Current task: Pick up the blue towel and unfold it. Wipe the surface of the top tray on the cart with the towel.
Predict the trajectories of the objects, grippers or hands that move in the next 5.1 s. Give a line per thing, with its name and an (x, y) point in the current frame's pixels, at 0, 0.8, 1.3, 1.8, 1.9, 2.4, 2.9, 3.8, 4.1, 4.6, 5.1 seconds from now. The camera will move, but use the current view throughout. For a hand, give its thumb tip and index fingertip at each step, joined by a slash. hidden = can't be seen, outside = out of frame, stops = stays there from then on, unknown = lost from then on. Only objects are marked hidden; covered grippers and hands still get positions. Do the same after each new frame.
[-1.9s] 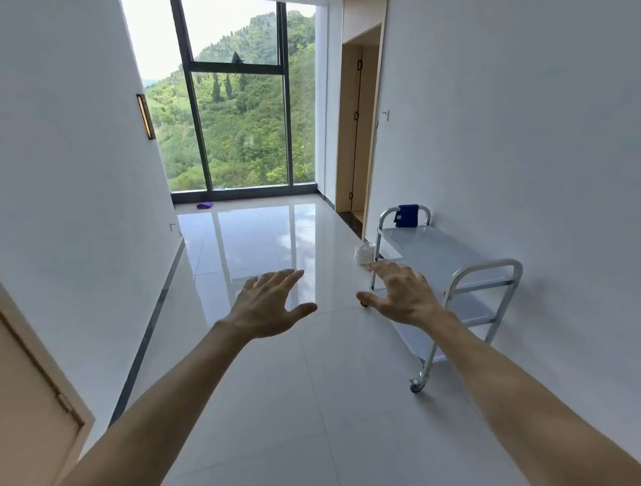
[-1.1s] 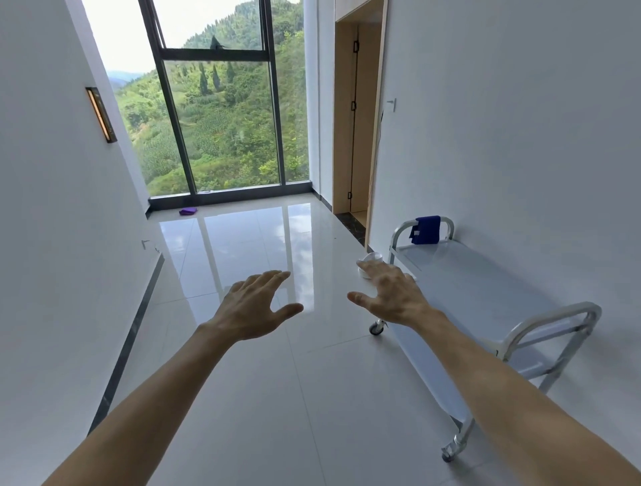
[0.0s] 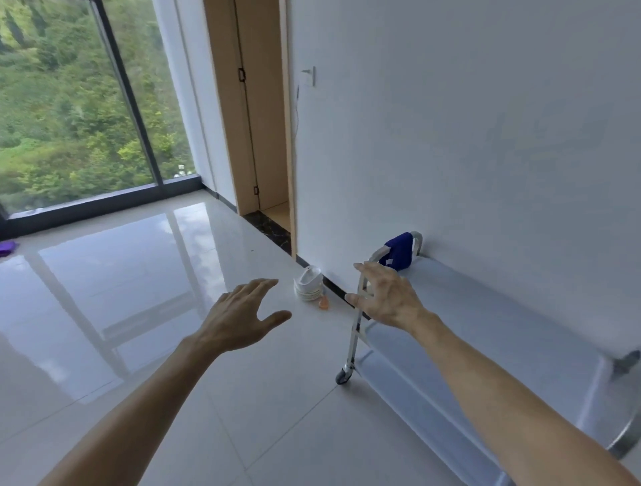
blue towel: (398, 252) (398, 252) (398, 252) (402, 250) (402, 251) (397, 242) (415, 262) (407, 301) (407, 307) (415, 297) (402, 309)
left hand: (290, 313)/(277, 277) (366, 226)/(360, 215) (385, 226)/(382, 221) (396, 239)/(391, 240) (397, 239)/(391, 241) (394, 216)/(396, 221) (403, 239)/(408, 239) (409, 238)/(415, 238) (405, 249)/(414, 244) (401, 240)/(412, 244) (399, 240)/(412, 239)
right hand: (347, 293)/(357, 262) (397, 224)/(407, 214) (408, 223)/(418, 218) (416, 232)/(425, 232) (417, 231)/(425, 232) (413, 225)/(412, 219) (428, 251)/(428, 246) (415, 285)/(416, 287) (405, 282)/(417, 284) (407, 272)/(416, 273) (395, 284)/(405, 282)

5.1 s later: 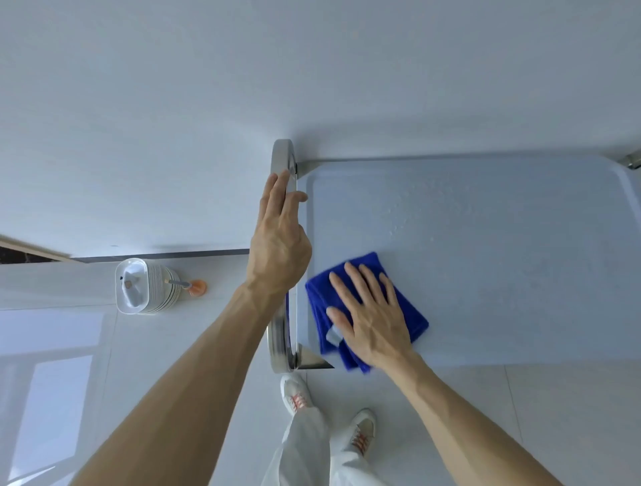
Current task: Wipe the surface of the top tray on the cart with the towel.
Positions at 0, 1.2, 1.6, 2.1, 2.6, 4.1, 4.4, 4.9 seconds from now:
blue towel: (363, 311) (348, 263) (359, 198) (381, 248) (378, 249) (455, 305) (456, 295) (437, 330)
left hand: (277, 225)/(298, 195) (285, 190)/(308, 153) (288, 181)/(295, 143) (286, 185)/(297, 146) (287, 184)/(303, 155) (290, 184)/(301, 171) (362, 244)/(374, 218) (367, 284)/(360, 256)
right hand: (336, 307)/(340, 276) (316, 268)/(323, 236) (331, 196)/(341, 172) (355, 256)/(351, 225) (352, 258)/(349, 226) (424, 306)/(427, 274) (426, 292)/(436, 261) (403, 335)/(415, 298)

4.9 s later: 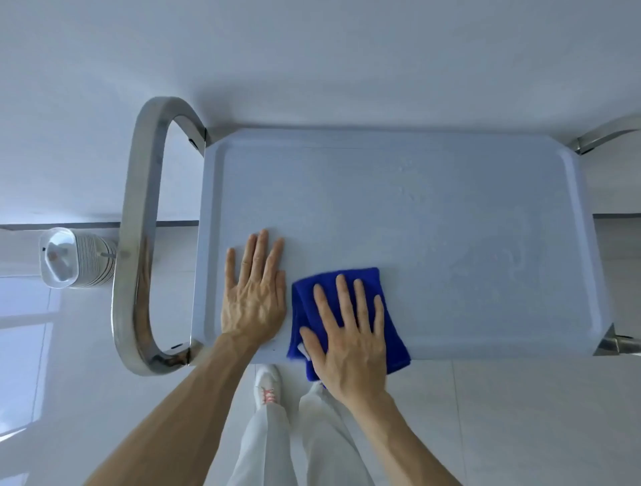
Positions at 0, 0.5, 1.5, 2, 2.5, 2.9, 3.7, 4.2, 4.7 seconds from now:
blue towel: (346, 323) (375, 293) (456, 274) (428, 288) (396, 226) (433, 182) (390, 175) (426, 169) (455, 288)
left hand: (277, 271)/(272, 239) (277, 269)/(274, 239) (342, 254)/(337, 224) stops
right hand: (310, 327)/(327, 287) (343, 282)/(368, 253) (429, 264)/(442, 234) (398, 294)/(393, 260) (368, 226)/(369, 195) (410, 171)/(423, 146) (358, 175)/(367, 144) (394, 155)/(414, 131) (419, 289)/(425, 252)

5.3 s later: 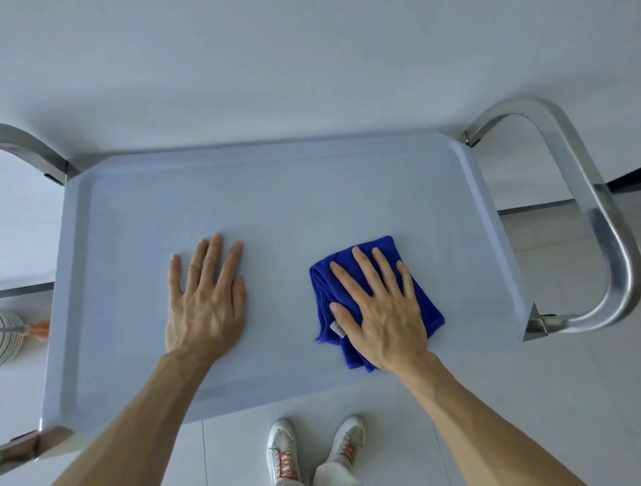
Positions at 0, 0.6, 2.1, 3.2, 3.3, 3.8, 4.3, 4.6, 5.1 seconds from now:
blue towel: (372, 301) (385, 306) (455, 299) (402, 187) (396, 222) (407, 164) (461, 177) (473, 213) (484, 326)
left hand: (235, 278)/(232, 245) (302, 283)/(307, 250) (342, 273)/(336, 243) (340, 274)/(334, 244) (340, 274)/(335, 243) (339, 275)/(334, 244) (341, 271)/(334, 243) stops
right hand: (338, 301)/(341, 264) (361, 307)/(356, 272) (419, 304)/(418, 264) (367, 189)/(375, 156) (365, 233)/(360, 198) (374, 152)/(401, 130) (435, 173)/(447, 146) (444, 208)/(459, 180) (446, 343)/(455, 307)

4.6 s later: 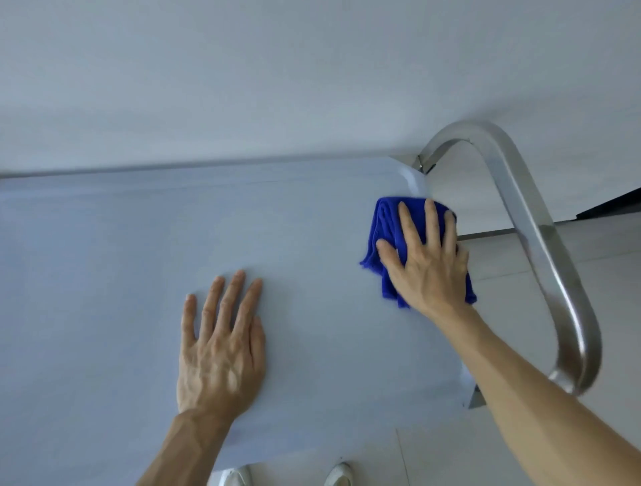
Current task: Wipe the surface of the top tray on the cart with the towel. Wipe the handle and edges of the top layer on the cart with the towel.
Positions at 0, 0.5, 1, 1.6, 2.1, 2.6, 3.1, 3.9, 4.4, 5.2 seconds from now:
blue towel: (418, 251) (416, 393) (497, 427) (560, 312) (513, 173) (531, 220) (517, 177) (571, 312) (588, 385) (572, 480)
left hand: (250, 321)/(249, 283) (252, 322)/(251, 284) (259, 325)/(253, 290) (474, 260)/(474, 236) (397, 325)/(401, 259) (384, 335)/(396, 261) (383, 335)/(396, 262) (434, 337)/(430, 301) (392, 407)/(412, 351) outside
right hand: (384, 244)/(405, 211) (370, 413)/(386, 366) (505, 377)/(480, 372) (544, 340)/(547, 277) (496, 182)/(520, 111) (513, 239)/(539, 164) (493, 202)/(505, 133) (546, 327)/(610, 274) (562, 370)/(621, 344) (573, 470)/(582, 436)

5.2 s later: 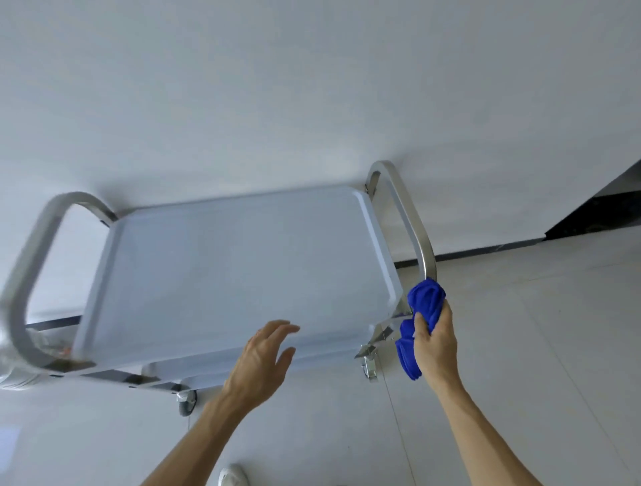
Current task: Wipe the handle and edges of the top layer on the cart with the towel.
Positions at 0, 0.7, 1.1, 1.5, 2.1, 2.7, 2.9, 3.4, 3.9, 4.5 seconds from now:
blue towel: (421, 321) (140, 360) (6, 311) outside (16, 222) (30, 203) (12, 230) (43, 201) (23, 214) outside
left hand: (291, 349)/(297, 329) outside outside outside outside outside/(6, 283) outside/(6, 281) outside/(1, 278) outside outside/(6, 345)
right hand: (419, 314)/(425, 299) (142, 334)/(133, 323) (12, 288)/outside outside (11, 235)/(8, 213) (14, 201)/(26, 198) outside/(3, 234) (34, 195)/(37, 194) (10, 219)/(15, 213) outside

